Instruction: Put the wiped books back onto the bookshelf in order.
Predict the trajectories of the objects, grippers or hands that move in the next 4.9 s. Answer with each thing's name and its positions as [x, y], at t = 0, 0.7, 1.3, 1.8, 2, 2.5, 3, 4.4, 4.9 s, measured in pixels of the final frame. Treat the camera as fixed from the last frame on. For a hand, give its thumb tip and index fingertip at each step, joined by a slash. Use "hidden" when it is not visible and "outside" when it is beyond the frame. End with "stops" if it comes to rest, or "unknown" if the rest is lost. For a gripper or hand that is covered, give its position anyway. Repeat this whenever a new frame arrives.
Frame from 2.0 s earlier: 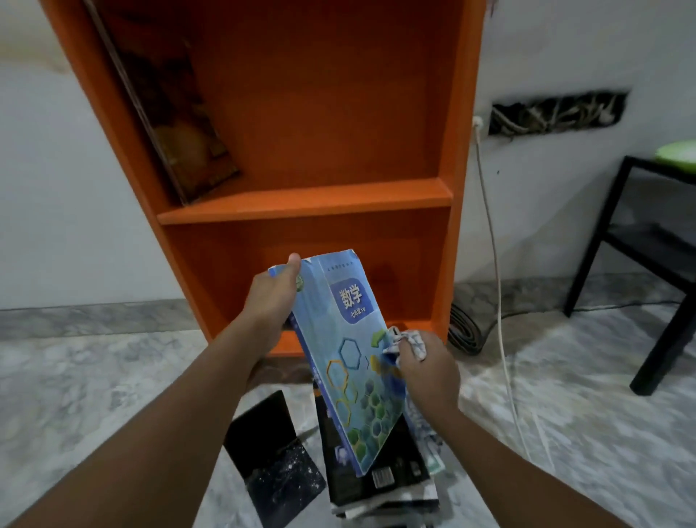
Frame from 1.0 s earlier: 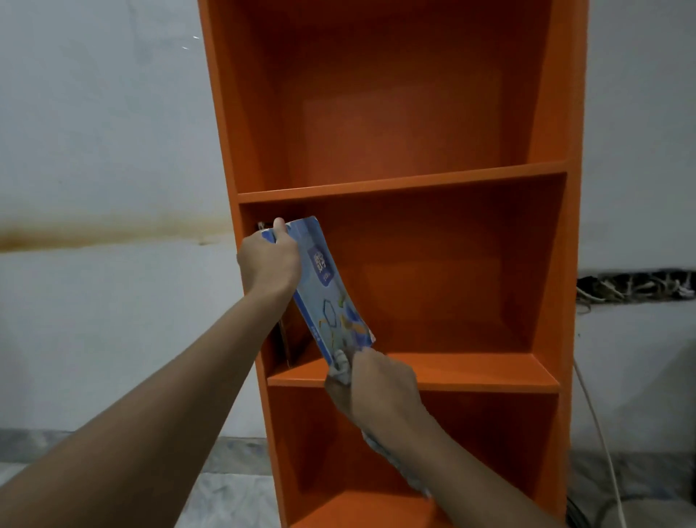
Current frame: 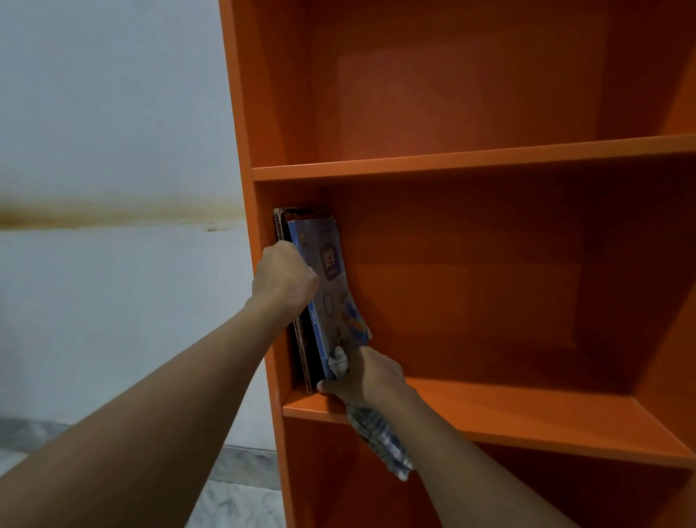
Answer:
blue math textbook: [328, 296] [325, 294] [326, 292] [378, 444] stops
checkered cloth: [370, 422] [362, 421] [371, 419] outside outside outside outside outside outside
left hand: [305, 264]/[304, 274] [299, 256]/[290, 204] [306, 256]/[286, 205] [412, 391]/[412, 403] [472, 513]/outside outside outside outside outside
right hand: [318, 380]/[344, 379] [322, 365]/[329, 370] [331, 355]/[344, 374] [455, 441]/[469, 468] outside outside outside outside outside

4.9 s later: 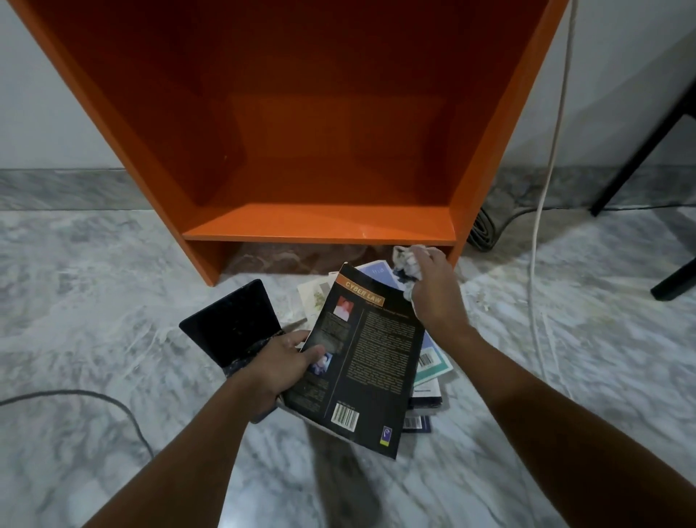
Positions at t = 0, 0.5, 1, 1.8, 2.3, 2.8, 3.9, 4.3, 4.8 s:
checkered cloth: [407, 268] [344, 351] [331, 382] [456, 353] [458, 343] [359, 351] [437, 372] [381, 295] [333, 383]
black Cyber Law book: [357, 359] [364, 366] [370, 360] [367, 345] [376, 336] [354, 386] [379, 294] [326, 262] [333, 318]
left hand: [321, 345]/[331, 341] [321, 337]/[333, 351] [318, 337]/[329, 350] [309, 315]/[331, 331] [311, 302]/[332, 319] [311, 336]/[321, 356] [329, 251]/[339, 269] [313, 238]/[330, 249] [281, 286]/[302, 288]
right hand: [424, 278]/[413, 246] [343, 381]/[316, 341] [344, 392]/[319, 360] [490, 295]/[455, 318] [490, 295]/[464, 303] [352, 334]/[340, 321] [383, 286]/[374, 285] [312, 304]/[323, 289] [318, 340]/[311, 305]

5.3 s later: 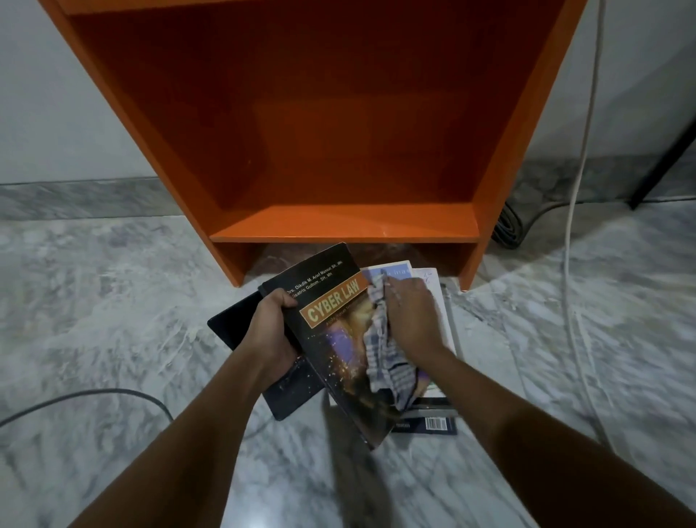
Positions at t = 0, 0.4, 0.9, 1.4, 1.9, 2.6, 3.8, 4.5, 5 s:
checkered cloth: [385, 348] [337, 330] [356, 328] [347, 409] [391, 384] [409, 243] [173, 18] [218, 57] [224, 46]
black Cyber Law book: [341, 340] [355, 355] [355, 362] [353, 339] [352, 330] [277, 148] outside outside outside
left hand: [298, 300]/[314, 298] [305, 310]/[325, 307] [307, 316]/[326, 313] [286, 274]/[300, 285] [299, 262]/[313, 269] outside outside outside outside
right hand: [390, 278]/[379, 294] [330, 263]/[326, 250] [340, 273]/[330, 264] [333, 368]/[337, 337] [383, 328]/[376, 304] [383, 160]/[389, 163] outside outside outside

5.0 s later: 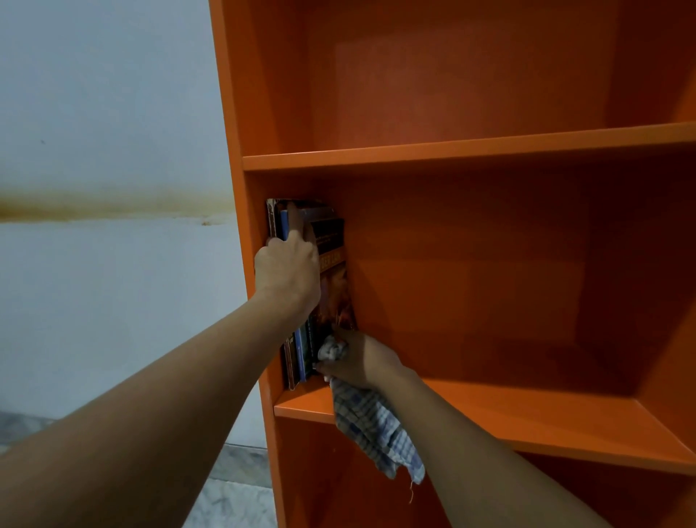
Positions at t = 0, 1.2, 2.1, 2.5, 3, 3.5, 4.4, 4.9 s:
checkered cloth: [370, 422] outside outside outside outside outside outside outside
left hand: [308, 267]/[303, 236] outside outside outside outside outside outside outside
right hand: [314, 364]/[334, 324] outside outside outside outside outside outside outside

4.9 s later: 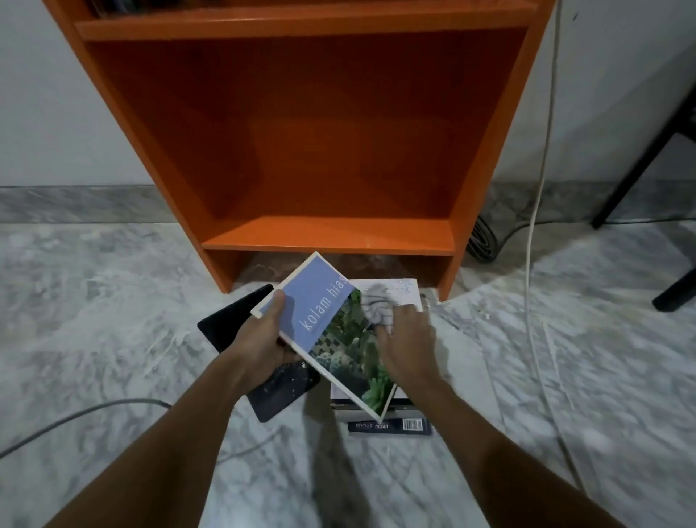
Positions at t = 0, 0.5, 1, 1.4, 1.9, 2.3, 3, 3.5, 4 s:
checkered cloth: [381, 309] [356, 287] [321, 268] [363, 280] [384, 289] [318, 171] [159, 0] [181, 32] [198, 43]
kolam hias garden book: [332, 335] [347, 343] [347, 350] [343, 344] [313, 248] [93, 8] outside outside outside
left hand: [286, 289]/[301, 308] [306, 323]/[307, 317] [313, 327]/[320, 325] [304, 305]/[314, 308] [269, 171]/[270, 180] outside outside outside outside
right hand: [380, 321]/[388, 308] [368, 294]/[366, 279] [339, 278]/[322, 266] [371, 285]/[368, 274] [388, 278]/[382, 273] [292, 95]/[298, 118] outside outside outside

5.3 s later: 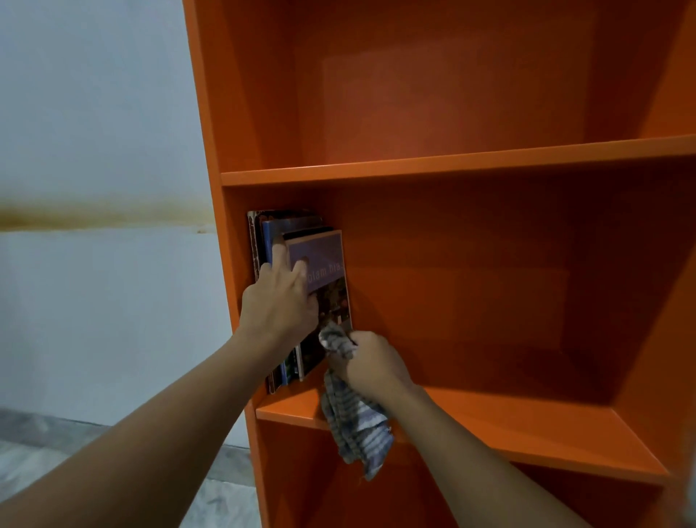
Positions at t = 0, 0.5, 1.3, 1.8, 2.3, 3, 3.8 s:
checkered cloth: [353, 412] outside outside outside outside outside outside
kolam hias garden book: [321, 299] [320, 325] hidden hidden hidden hidden hidden
left hand: [316, 291]/[303, 259] [423, 469]/[426, 491] outside outside outside outside outside
right hand: [330, 355]/[340, 359] outside outside outside outside outside outside

